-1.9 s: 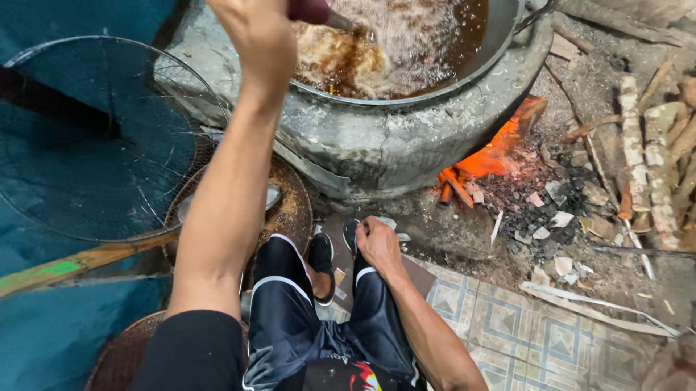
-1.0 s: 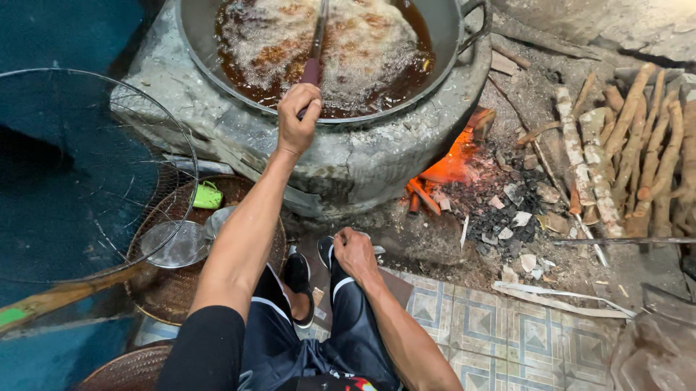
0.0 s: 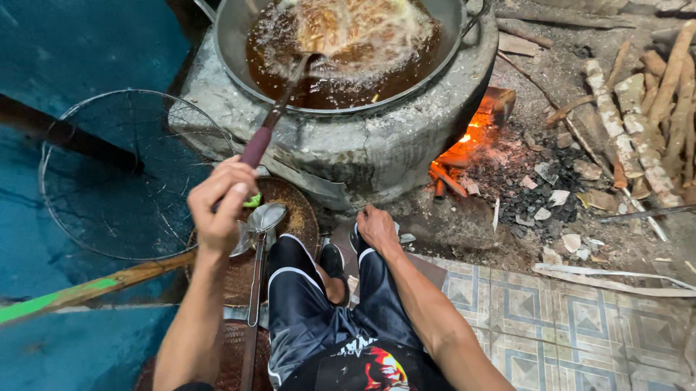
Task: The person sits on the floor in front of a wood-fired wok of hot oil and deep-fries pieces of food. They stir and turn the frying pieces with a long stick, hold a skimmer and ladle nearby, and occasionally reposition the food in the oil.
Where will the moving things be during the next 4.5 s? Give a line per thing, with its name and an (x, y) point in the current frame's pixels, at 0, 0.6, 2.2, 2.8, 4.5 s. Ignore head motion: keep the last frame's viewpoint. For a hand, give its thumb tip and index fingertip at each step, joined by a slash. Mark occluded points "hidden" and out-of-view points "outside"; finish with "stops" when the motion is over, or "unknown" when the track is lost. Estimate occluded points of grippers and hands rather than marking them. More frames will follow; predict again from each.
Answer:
long metal spatula with maroon handle: (276, 111) (258, 113) (325, 100) (346, 151) (310, 59)
left hand: (241, 187)/(251, 193) (197, 142)/(222, 162) (360, 172)/(355, 178) (411, 270)/(408, 240) (282, 248)/(281, 250)
right hand: (357, 211)/(362, 212) (361, 215)/(365, 217) (368, 209)/(372, 200) (430, 185)/(427, 169) (360, 54)/(362, 66)

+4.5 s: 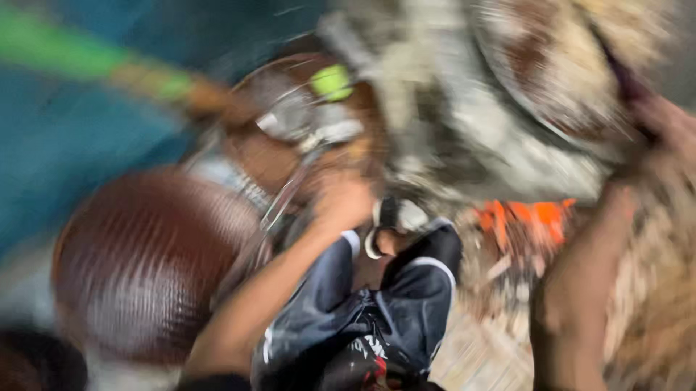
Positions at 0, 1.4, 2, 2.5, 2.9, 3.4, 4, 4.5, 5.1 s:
long metal spatula with maroon handle: (614, 63) outside outside (680, 65) (694, 63) outside outside outside (685, 108)
left hand: (365, 198)/(359, 194) (323, 185)/(319, 167) (323, 185)/(331, 167) (368, 189)/(379, 161) (367, 186)/(374, 160) (366, 182)/(371, 157) (357, 181)/(358, 161) (363, 181)/(362, 165) (357, 183)/(358, 167)
right hand: (682, 127)/(656, 133) outside outside outside/(670, 137) (691, 121)/(663, 118) outside outside outside outside

